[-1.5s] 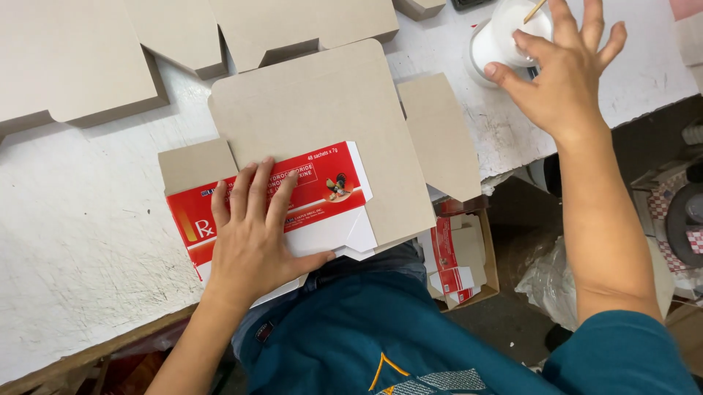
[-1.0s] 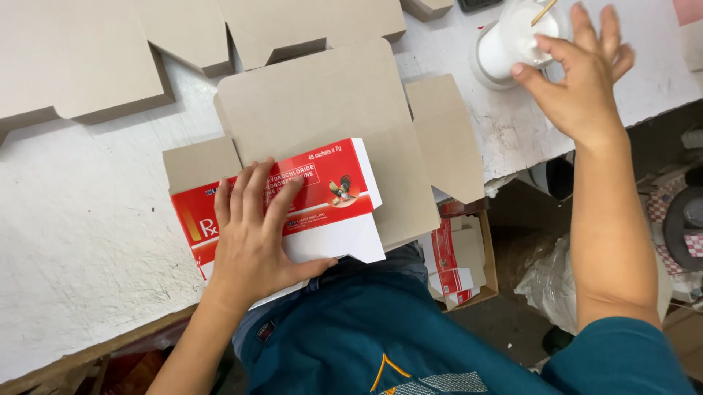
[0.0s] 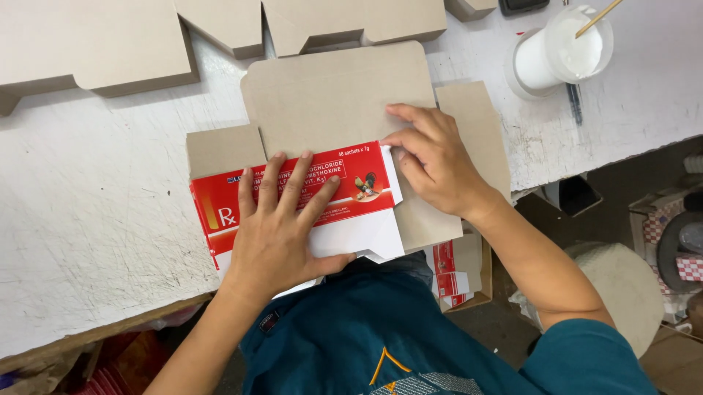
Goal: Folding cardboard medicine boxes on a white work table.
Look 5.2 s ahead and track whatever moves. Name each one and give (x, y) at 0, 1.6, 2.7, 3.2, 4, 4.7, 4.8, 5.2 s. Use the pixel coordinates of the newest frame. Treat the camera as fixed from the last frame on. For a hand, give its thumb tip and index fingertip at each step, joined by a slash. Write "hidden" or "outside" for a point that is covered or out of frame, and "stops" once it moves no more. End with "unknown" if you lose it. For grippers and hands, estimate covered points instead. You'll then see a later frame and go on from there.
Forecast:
red and white cardboard medicine box: (330, 170) (324, 167) (323, 171) (248, 91) hidden hidden hidden hidden
red and white cardboard medicine box: (214, 16) (214, 16) outside (280, 192) (297, 177) (334, 169) stops
left hand: (354, 259)/(335, 182) (284, 243)/(233, 193) (402, 219)/(389, 163) (402, 210)/(387, 157) (308, 249)/(304, 226) (279, 243)/(257, 201) (279, 243)/(255, 201) (348, 250)/(317, 162)
right hand: (402, 154)/(389, 146) (407, 176)/(414, 126) (342, 29)/outside (401, 233)/(367, 199) (395, 163)/(408, 110) (385, 177)/(423, 104) stops

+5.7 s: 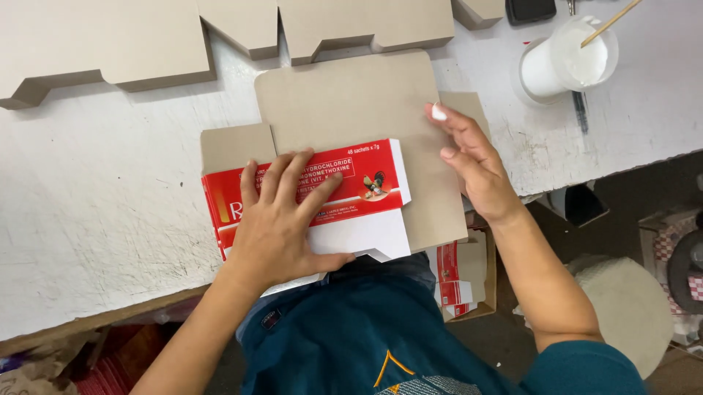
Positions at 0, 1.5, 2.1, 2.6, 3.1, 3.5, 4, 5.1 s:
red and white cardboard medicine box: (335, 173) (334, 167) (332, 167) (328, 176) (331, 176) (289, 218) (253, 280) hidden
red and white cardboard medicine box: (236, 20) (236, 20) (236, 20) (236, 20) (235, 0) (258, 78) (300, 179) (336, 169)
left hand: (352, 260)/(332, 173) (354, 263)/(338, 179) (358, 262)/(336, 180) (410, 218)/(398, 164) (408, 217)/(395, 163) (404, 219)/(381, 173) (399, 215)/(399, 188) (277, 242)/(251, 199)
right hand: (446, 153)/(444, 98) (441, 172)/(448, 122) (413, 183)/(432, 129) (408, 183)/(426, 128) (345, 45)/outside (379, 150)/(338, 118) (400, 174)/(408, 120) (385, 195)/(425, 108)

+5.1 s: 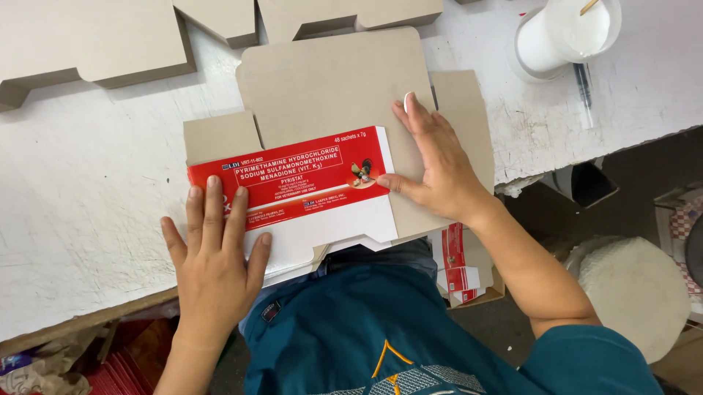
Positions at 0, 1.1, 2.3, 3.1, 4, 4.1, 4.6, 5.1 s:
left hand: (269, 236)/(241, 193) (352, 249)/(321, 154) (347, 250)/(333, 171) (348, 253)/(331, 172) (348, 253)/(330, 171) (347, 252)/(329, 169) (373, 231)/(362, 176) (260, 228)/(218, 186)
right hand: (377, 184)/(413, 92) (536, 73)/(579, 36) (399, 147)/(387, 139) (523, 141)/(509, 103) (399, 167)/(411, 112) stops

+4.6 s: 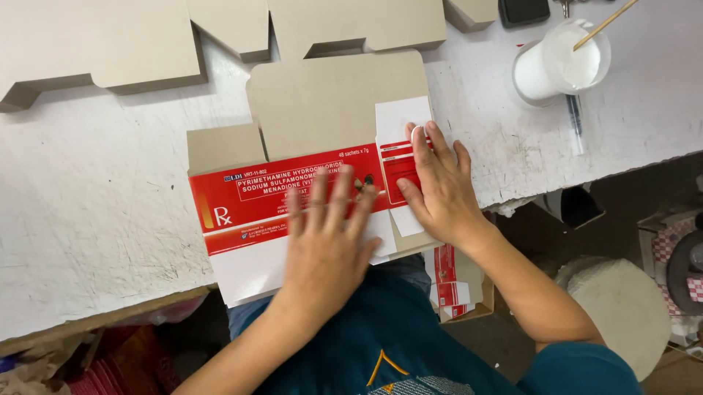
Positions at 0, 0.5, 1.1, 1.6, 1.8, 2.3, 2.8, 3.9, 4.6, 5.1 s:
red and white cardboard medicine box: (324, 176) (326, 175) (327, 179) (323, 176) (323, 178) (257, 281) (256, 284) hidden hidden hidden
red and white cardboard medicine box: (228, 22) (228, 22) (228, 22) (228, 10) (230, 17) (277, 182) (298, 185) (331, 173) stops
left hand: (377, 240)/(370, 186) (268, 233)/(229, 190) (400, 219)/(390, 170) (401, 223)/(388, 172) (401, 223)/(389, 172) (396, 230)/(390, 205) (378, 232)/(377, 212) (290, 240)/(269, 195) (354, 265)/(337, 167) (357, 266)/(342, 180)
right hand: (401, 183)/(418, 129) (403, 183)/(421, 129) (405, 179)/(421, 122) (349, 32)/outside (350, 42)/outside (391, 216)/(362, 180) (400, 191)/(407, 139) (389, 203)/(422, 128) (417, 177)/(443, 107) (410, 168)/(388, 156)

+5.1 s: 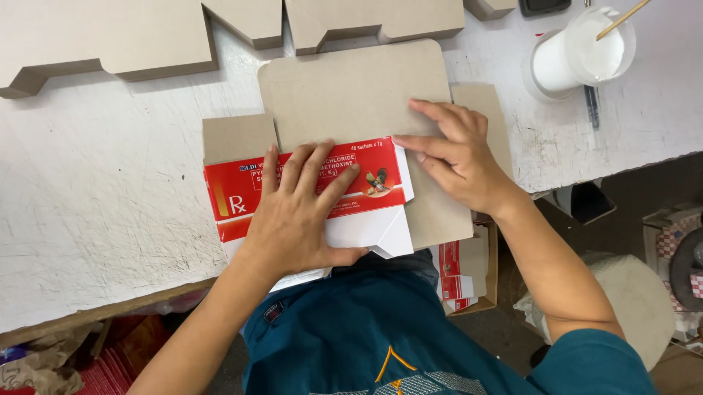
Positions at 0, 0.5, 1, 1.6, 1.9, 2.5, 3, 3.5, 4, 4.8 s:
red and white cardboard medicine box: (338, 165) (339, 162) (339, 164) (335, 162) (333, 167) (336, 173) (321, 192) (258, 276) hidden hidden
red and white cardboard medicine box: (242, 16) (242, 16) (242, 16) (242, 16) (242, 16) (242, 16) (277, 59) (298, 175) (303, 179) (333, 165)
left hand: (366, 258)/(351, 170) (368, 258)/(351, 171) (363, 256)/(352, 167) (364, 259)/(350, 171) (386, 263)/(368, 173) (415, 227)/(405, 171) (411, 228)/(404, 176) (399, 221)/(405, 201) (258, 261)/(254, 249) (299, 240)/(274, 192)
right hand: (421, 158)/(399, 145) (429, 183)/(405, 173) (547, 160)/(541, 110) (415, 181)/(433, 129) (413, 179)/(431, 124) (364, 52)/outside (398, 124)/(356, 85) (405, 182)/(414, 128) (405, 179)/(413, 126) (392, 190)/(424, 116)

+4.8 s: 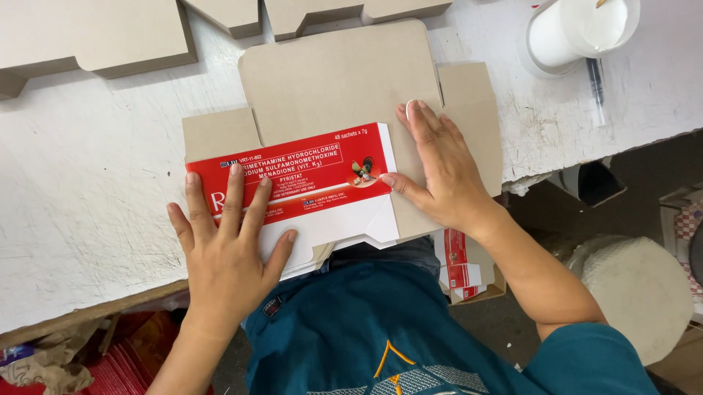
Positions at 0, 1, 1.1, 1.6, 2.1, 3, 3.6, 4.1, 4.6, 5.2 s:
left hand: (291, 233)/(264, 185) (356, 257)/(328, 146) (357, 256)/(325, 145) (361, 252)/(333, 153) (355, 249)/(343, 163) (359, 249)/(344, 162) (352, 254)/(342, 164) (357, 257)/(344, 165) (389, 237)/(376, 170) (292, 238)/(241, 179)
right hand: (384, 179)/(414, 102) (549, 61)/(609, 8) (548, 66)/(601, 24) (569, 63)/(605, 30) (417, 151)/(403, 137) (479, 174)/(462, 161) (430, 162)/(448, 101) (413, 167)/(428, 112) (412, 167)/(423, 113) (408, 173)/(424, 116)

